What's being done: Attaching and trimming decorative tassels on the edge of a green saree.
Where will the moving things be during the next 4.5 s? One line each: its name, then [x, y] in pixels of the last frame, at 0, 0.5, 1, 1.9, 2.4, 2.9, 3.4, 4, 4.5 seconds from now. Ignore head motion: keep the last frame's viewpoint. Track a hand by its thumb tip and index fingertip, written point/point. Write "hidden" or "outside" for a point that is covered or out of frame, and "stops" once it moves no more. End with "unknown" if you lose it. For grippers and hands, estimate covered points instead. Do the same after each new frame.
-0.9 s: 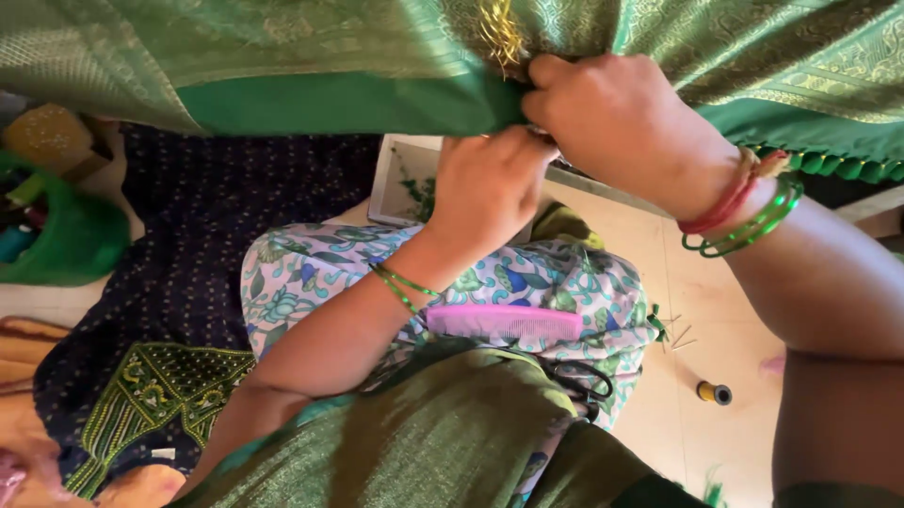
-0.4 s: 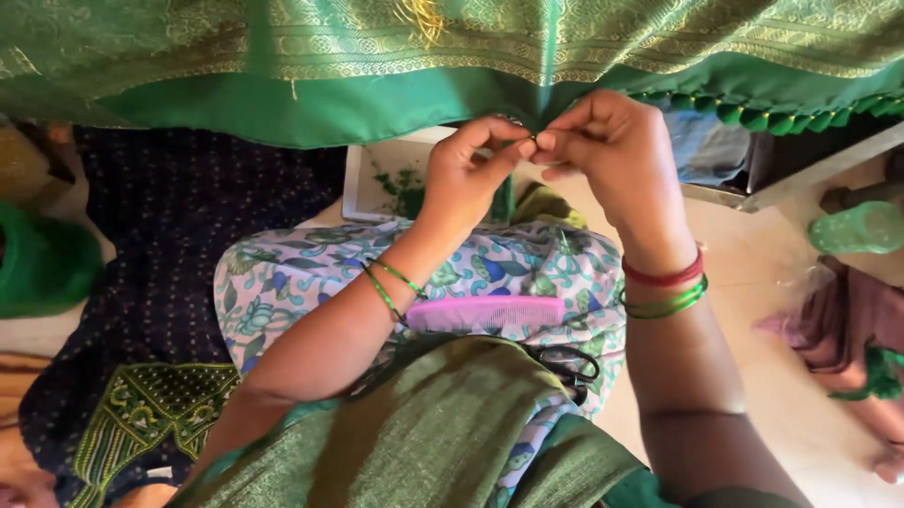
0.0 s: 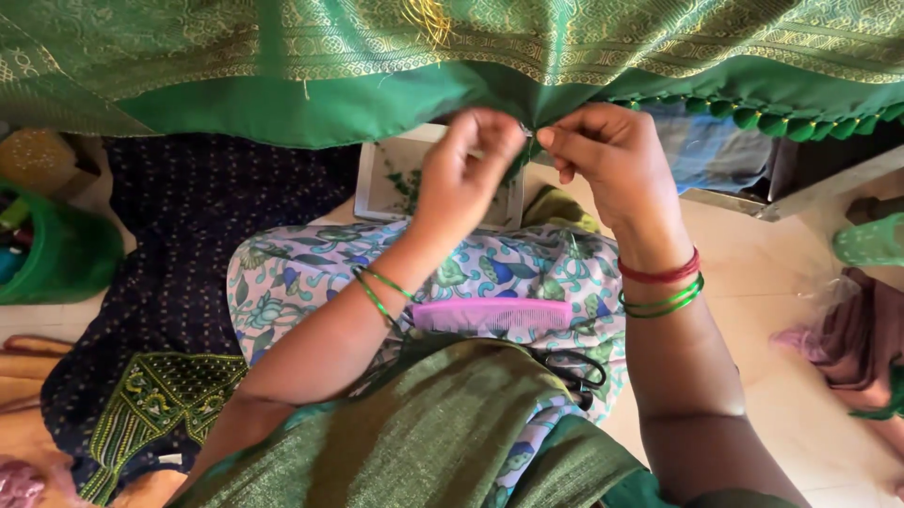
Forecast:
green tassel thread bundle: [518, 167] [523, 182] [497, 182] [510, 176] [525, 158] [507, 184] [517, 183] [514, 188] [512, 197]
gold tying thread: [527, 131] [518, 136] [510, 134] [526, 145] [530, 152] [535, 159] [540, 166] [535, 147] hidden
left hand: [519, 137]/[512, 134] [515, 132]/[503, 144] [488, 124]/[489, 135] [516, 145]/[511, 147] [524, 159]/[523, 147] [516, 151]/[510, 149] [527, 166]/[522, 161] [538, 190]/[530, 177] [522, 143]/[539, 124]
right hand: [546, 134]/[547, 138] [541, 144]/[541, 146] [540, 143]/[542, 146] [536, 143]/[546, 144] [548, 162]/[546, 158] [539, 148]/[529, 123] [548, 172]/[549, 148] [549, 167]/[551, 162] [559, 159]/[559, 155]

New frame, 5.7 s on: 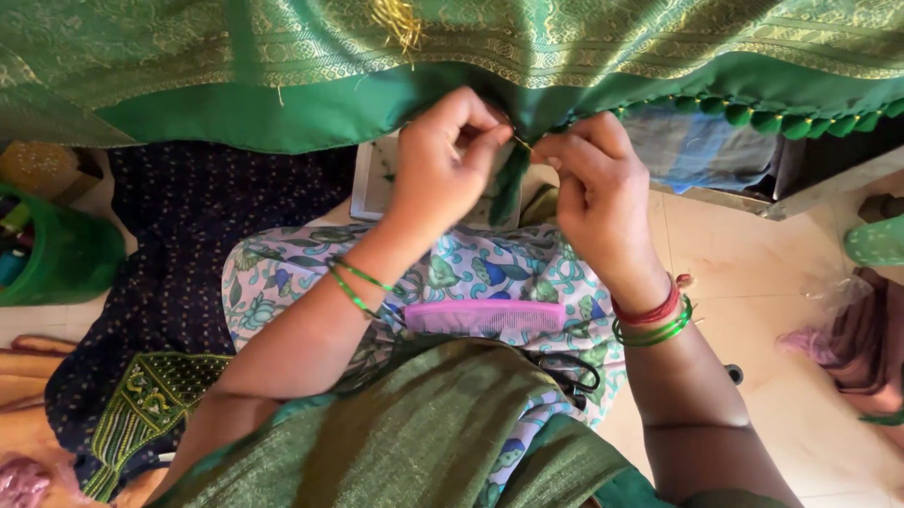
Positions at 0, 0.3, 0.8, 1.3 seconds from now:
green tassel thread bundle: [508, 186] [496, 183] [517, 157] [525, 180]
left hand: [501, 128]/[486, 131] [515, 151]/[509, 148] [517, 147]/[512, 143] [520, 151]/[511, 140]
right hand: [573, 166]/[539, 155] [559, 156]/[549, 145] [543, 134]/[545, 103] [543, 145]/[533, 130]

